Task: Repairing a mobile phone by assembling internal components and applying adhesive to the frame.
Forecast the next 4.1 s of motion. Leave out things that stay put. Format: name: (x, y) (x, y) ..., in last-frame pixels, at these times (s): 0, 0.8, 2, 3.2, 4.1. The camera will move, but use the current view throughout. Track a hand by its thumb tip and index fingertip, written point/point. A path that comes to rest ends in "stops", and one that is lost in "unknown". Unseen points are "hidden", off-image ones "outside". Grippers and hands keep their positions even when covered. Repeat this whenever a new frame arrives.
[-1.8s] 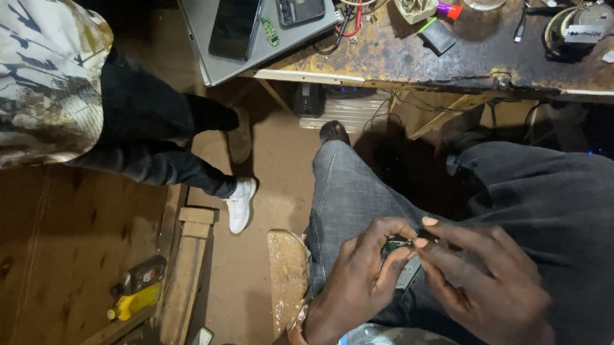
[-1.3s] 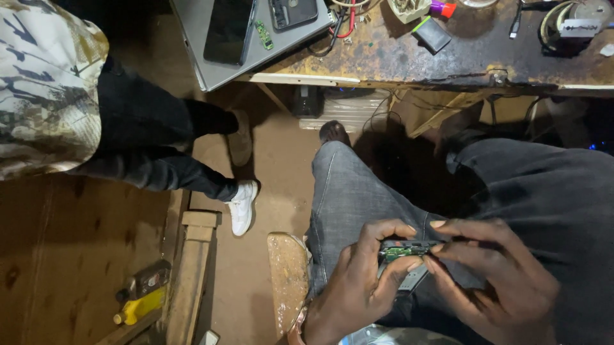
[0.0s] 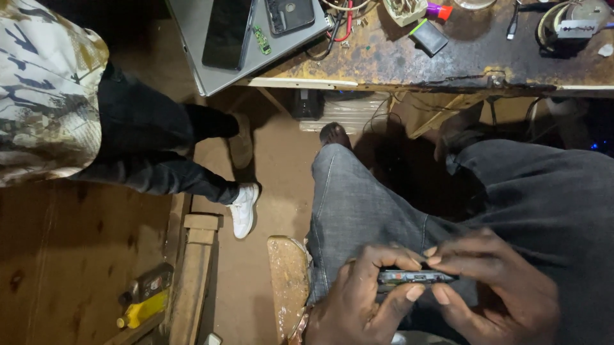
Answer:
opened phone with exposed battery and green circuit board: (414, 278) (411, 291) (394, 265) (371, 249) (351, 286)
left hand: (418, 279)/(411, 264) (407, 251)/(400, 240) (375, 226)/(370, 211) (354, 206)/(370, 182) (324, 250)/(337, 207)
right hand: (432, 285)/(433, 260) (452, 249)/(421, 243) (406, 271)/(393, 252) outside outside

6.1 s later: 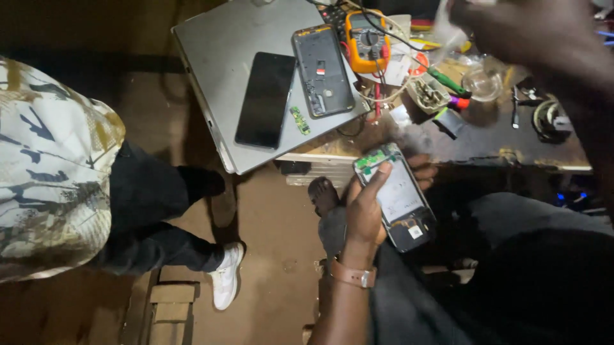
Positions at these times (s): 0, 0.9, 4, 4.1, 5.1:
opened phone with exposed battery and green circuit board: (396, 196) (382, 190) (387, 186) (385, 186) (375, 188)
white glue tube with red label: hidden (502, 287) (447, 157) (446, 142) (430, 156)
left hand: (387, 166)/(403, 144) (369, 162)/(380, 141) (380, 159)/(394, 148) (380, 158)/(395, 150) (369, 163)/(379, 158)

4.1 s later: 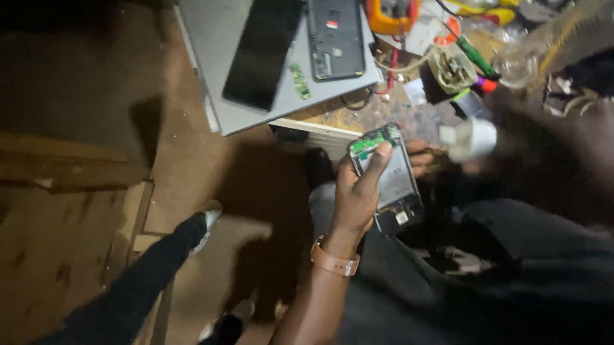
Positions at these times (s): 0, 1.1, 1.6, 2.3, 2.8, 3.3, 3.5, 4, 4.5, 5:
white glue tube with red label: (470, 140) (446, 152) (441, 160) stops
left hand: (388, 148)/(406, 140) (375, 152)/(386, 146) (385, 155)/(396, 135) (387, 155)/(396, 135) (389, 156)/(395, 136) (389, 156)/(395, 134) stops
right hand: (497, 151)/(468, 101) (435, 163)/(430, 152) (425, 166)/(431, 172) (429, 166)/(442, 174) (430, 165)/(443, 168) (432, 162)/(451, 164) (430, 164)/(453, 177) (430, 165)/(455, 181) (430, 163)/(451, 176) (434, 166)/(457, 182)

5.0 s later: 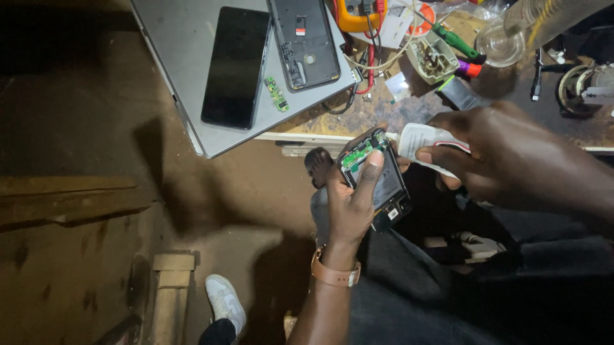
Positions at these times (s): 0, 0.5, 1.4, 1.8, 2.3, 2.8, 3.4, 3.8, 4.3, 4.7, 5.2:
white glue tube with red label: (436, 148) (436, 149) (432, 151) (434, 150) (434, 147) (431, 148) (429, 146) (426, 144) stops
right hand: (425, 157)/(452, 170) (426, 157)/(449, 163) (423, 160)/(444, 158) (425, 158)/(443, 150) (426, 154)/(446, 155) (428, 157)/(448, 152) (429, 160)/(444, 150) (428, 156)/(445, 149) (425, 155)/(448, 154) stops

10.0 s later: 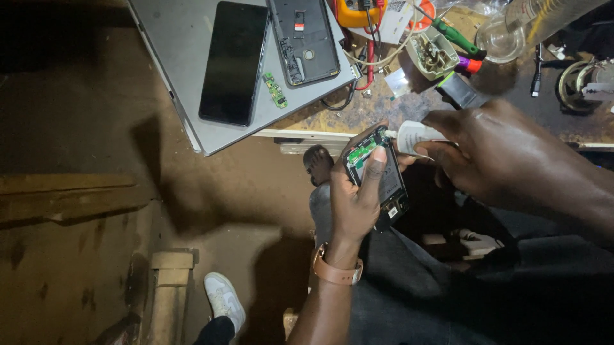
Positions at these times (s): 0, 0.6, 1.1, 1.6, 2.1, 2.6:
white glue tube with red label: (424, 139) (425, 136) (424, 137) (422, 137) (425, 136) (444, 114)
left hand: (381, 151)/(386, 125) (382, 150)/(386, 125) (382, 151)/(386, 126) (381, 150)/(386, 125) (381, 150)/(386, 125) (365, 150)/(381, 139)
right hand: (426, 148)/(451, 149) (436, 147)/(452, 143) (428, 146)/(450, 147) (424, 148)/(446, 148) (428, 144)/(444, 143) (438, 126)/(442, 123)

